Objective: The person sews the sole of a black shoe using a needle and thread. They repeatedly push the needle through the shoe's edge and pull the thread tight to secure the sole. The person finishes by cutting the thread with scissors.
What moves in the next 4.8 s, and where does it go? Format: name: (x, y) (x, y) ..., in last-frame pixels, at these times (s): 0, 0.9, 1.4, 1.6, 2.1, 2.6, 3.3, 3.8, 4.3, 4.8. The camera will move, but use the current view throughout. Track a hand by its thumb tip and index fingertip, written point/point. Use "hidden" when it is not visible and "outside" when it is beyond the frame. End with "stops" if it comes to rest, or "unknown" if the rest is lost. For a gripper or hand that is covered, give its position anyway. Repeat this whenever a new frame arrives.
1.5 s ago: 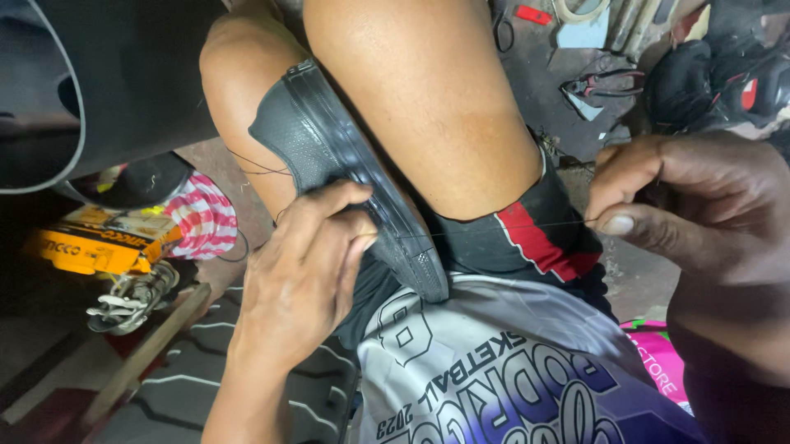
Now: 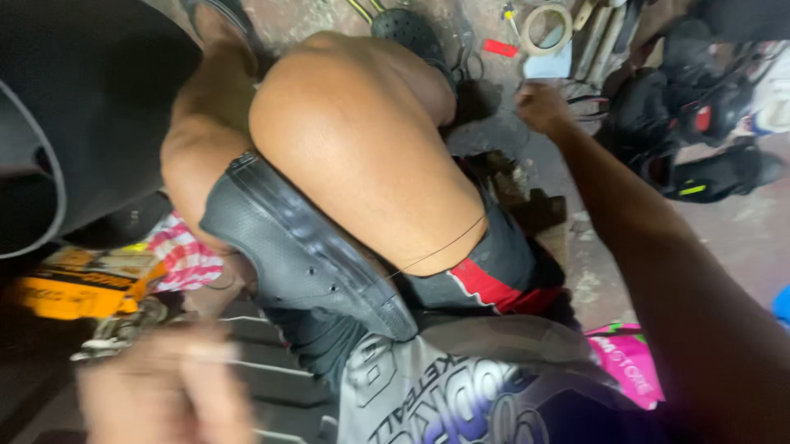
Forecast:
black shoe: (302, 247) (283, 219) (289, 230) (297, 227) (292, 253) (287, 245) (278, 236) (276, 231) (271, 251) (285, 217)
large metal scissors: (467, 55) (442, 30) (483, 45) (510, 55) (369, 240) (369, 258) (443, 262) (436, 252) (570, 115) (461, 261)
black thread: (438, 250) (438, 250) (438, 250) (438, 250) (438, 250) (438, 250) (393, 249) (391, 245) (366, 214) (366, 214)
left hand: (220, 346)/(226, 349) (314, 276)/(260, 257) (284, 287)/(278, 265) (298, 279)/(293, 267) (284, 286)/(266, 270) (344, 311)/(334, 308) (299, 311)/(294, 315) (307, 303)/(300, 311) (256, 317)/(257, 315) (324, 286)/(309, 283)
right hand: (509, 95)/(514, 102) (429, 29)/(451, 32) (478, 45)/(475, 45) (520, 95)/(530, 102) (415, 280)/(415, 274) (408, 327)/(416, 317) (524, 284)/(522, 263) (532, 245)/(510, 235) (558, 210)/(554, 197) (520, 300)/(539, 265)

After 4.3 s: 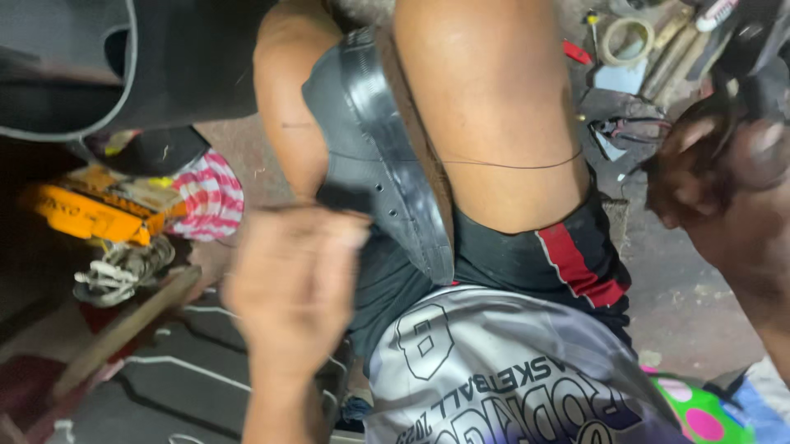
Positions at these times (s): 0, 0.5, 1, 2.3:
black shoe: (380, 154) (386, 133) (385, 133) (375, 184)
large metal scissors: (734, 80) (533, 235) (521, 216) (586, 129)
left hand: (344, 223)/(347, 220) (401, 220)/(389, 211) (405, 221)/(396, 209) (383, 251)/(366, 222)
right hand: (678, 188)/(666, 178) (587, 287)/(621, 253) (597, 254)/(616, 236) (576, 138)/(603, 154)

